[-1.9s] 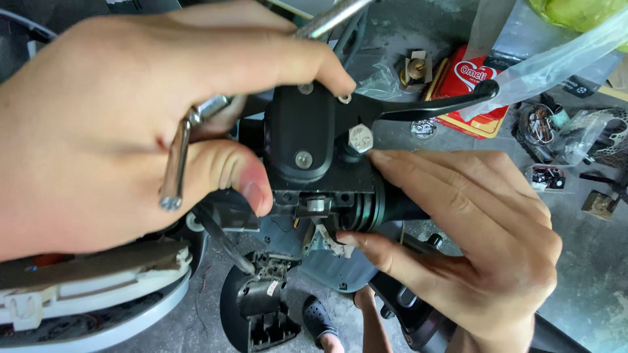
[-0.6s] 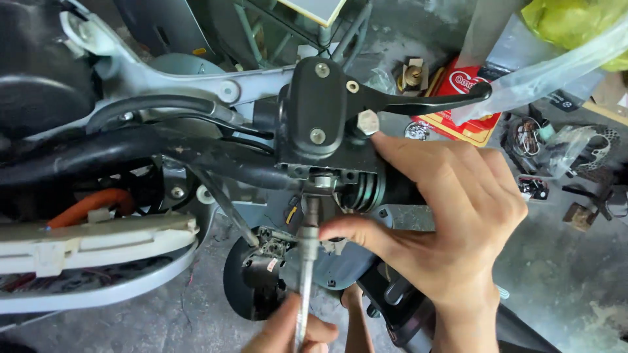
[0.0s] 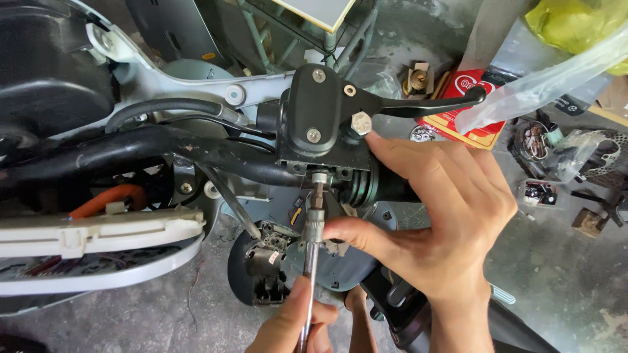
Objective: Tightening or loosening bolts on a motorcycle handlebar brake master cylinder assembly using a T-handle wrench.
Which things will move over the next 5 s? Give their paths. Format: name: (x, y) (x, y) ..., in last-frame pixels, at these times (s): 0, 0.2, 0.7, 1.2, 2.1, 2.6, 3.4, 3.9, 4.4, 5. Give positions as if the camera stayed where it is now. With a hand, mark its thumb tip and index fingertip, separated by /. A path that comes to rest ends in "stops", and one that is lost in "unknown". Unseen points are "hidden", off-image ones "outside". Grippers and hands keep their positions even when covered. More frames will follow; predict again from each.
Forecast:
metal T-handle wrench: (310, 270) (314, 260) (317, 275) (311, 216) (292, 40) (299, 41) (301, 37) (267, 78) (270, 69) (296, 90)
black brake master cylinder with lever: (323, 113) (323, 114) (329, 104) (327, 103) (342, 98) (346, 101) (348, 96) (346, 89) (354, 89) (361, 88)
left hand: (298, 285)/(323, 324) (309, 283)/(322, 306) (294, 307)/(347, 269) unknown
right hand: (316, 228)/(379, 144) (319, 229)/(382, 146) (330, 198)/(387, 126) (324, 196)/(382, 130) (350, 205)/(398, 130) (350, 205)/(401, 131) (353, 210)/(412, 118) (362, 214)/(383, 79) (364, 202)/(395, 81) (370, 206)/(388, 79)

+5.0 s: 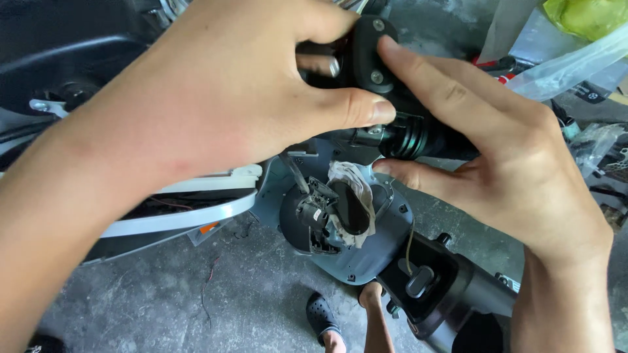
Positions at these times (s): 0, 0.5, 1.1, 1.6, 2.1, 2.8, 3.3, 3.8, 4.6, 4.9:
metal T-handle wrench: (316, 64) (337, 251) (359, 234) (351, 241) (350, 251) (375, 249) (380, 285) (387, 285) (377, 273) (376, 265)
black brake master cylinder with lever: (378, 61) (382, 83) (382, 81) (383, 80) (380, 89) (388, 114) (402, 124) (401, 124) (381, 126) (381, 128)
left hand: (372, 121)/(305, 94) (404, 200)/(347, 143) (388, 268)/(363, 206) (355, 294)/(342, 231) (353, 290)/(336, 250) (429, 345)/(345, 235) (399, 298)/(392, 304) (395, 280)/(416, 257) (406, 278)/(380, 275) (400, 265)/(396, 262)
right hand: (384, 177)/(404, 50) (390, 181)/(395, 78) (386, 176)/(397, 74) (388, 177)/(401, 76) (385, 184)/(395, 82) (393, 197)/(400, 109) (402, 214)/(416, 120) (406, 213)/(411, 121) (395, 213)/(395, 124) (396, 215)/(394, 128)

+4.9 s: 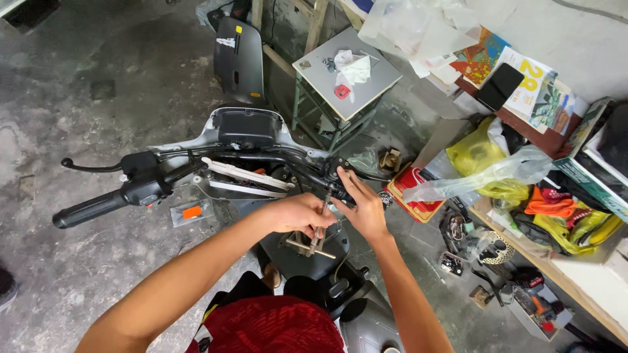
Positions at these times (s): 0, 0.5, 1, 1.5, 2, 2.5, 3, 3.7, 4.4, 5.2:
metal T-handle wrench: (320, 222) (318, 220) (317, 219) (317, 220) (315, 219) (315, 232) (308, 234) (309, 231) (306, 231) (312, 231)
left hand: (329, 222)/(328, 225) (328, 217)/(329, 222) (326, 216)/(327, 221) (329, 216)/(324, 223) (326, 215)/(325, 227) (319, 237)/(313, 216) (306, 238)/(315, 226) (303, 231)/(316, 221) (306, 242)/(305, 215) (310, 234)/(319, 222)

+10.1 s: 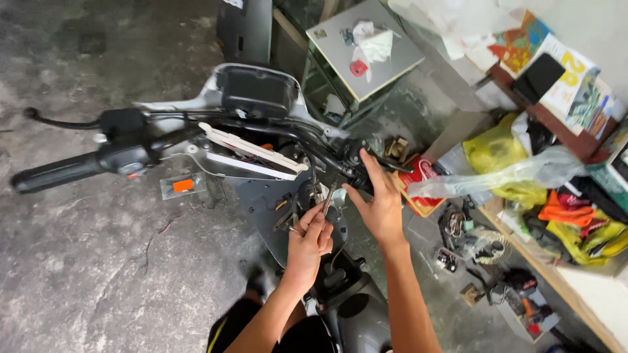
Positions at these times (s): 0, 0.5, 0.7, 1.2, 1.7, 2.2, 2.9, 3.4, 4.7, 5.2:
metal T-handle wrench: (323, 213) (323, 191) (317, 191) (322, 189) (327, 187) (326, 186) (324, 190) (326, 185) (324, 211) (316, 197)
black brake master cylinder with lever: (356, 151) (330, 149) (324, 153) (327, 146) (322, 142) (323, 146) (325, 154) (329, 159) (358, 155) (358, 155)
left hand: (322, 215)/(331, 206) (321, 196)/(331, 180) (318, 201)/(326, 179) (318, 202)/(328, 180) (319, 205)/(330, 182) (318, 197)/(335, 181) (321, 201)/(326, 173) (317, 212)/(324, 172) (311, 214)/(322, 183) (315, 212)/(318, 191)
right hand: (346, 187)/(365, 151) (353, 164)/(379, 127) (350, 162)/(371, 134) (349, 161)/(368, 137) (346, 162)/(365, 134) (345, 165)/(369, 139) (345, 166)/(369, 141) (342, 166)/(371, 143) (355, 174)/(381, 153) (349, 176)/(375, 149)

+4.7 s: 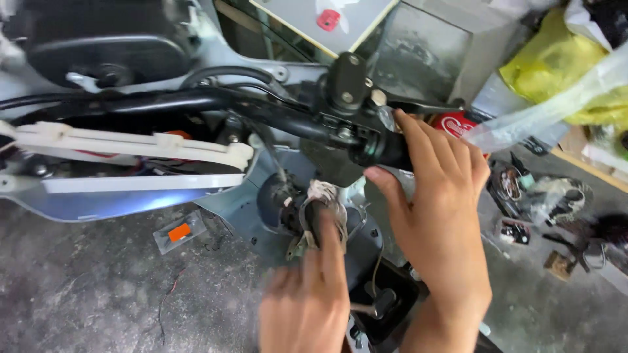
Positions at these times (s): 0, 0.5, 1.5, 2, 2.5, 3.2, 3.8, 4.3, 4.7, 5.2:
metal T-handle wrench: (329, 255) (308, 234) (342, 230) (326, 258) (303, 264) (313, 263) (305, 266) (306, 266) (298, 280) (311, 273)
left hand: (310, 264)/(310, 206) (313, 264)/(310, 220) (342, 250)/(347, 204) (341, 270)/(338, 221) (310, 301)/(285, 213) (319, 294)/(304, 237) (310, 292)/(299, 239) (311, 298)/(298, 246) (307, 314)/(297, 258) (321, 295)/(317, 243)
right hand: (365, 170)/(404, 111) (355, 178)/(389, 107) (351, 178)/(403, 120) (422, 315)/(438, 292) outside (335, 208)/(317, 201) (327, 208)/(316, 204) (328, 213)/(313, 208) (324, 226)/(306, 215) (331, 216)/(311, 205)

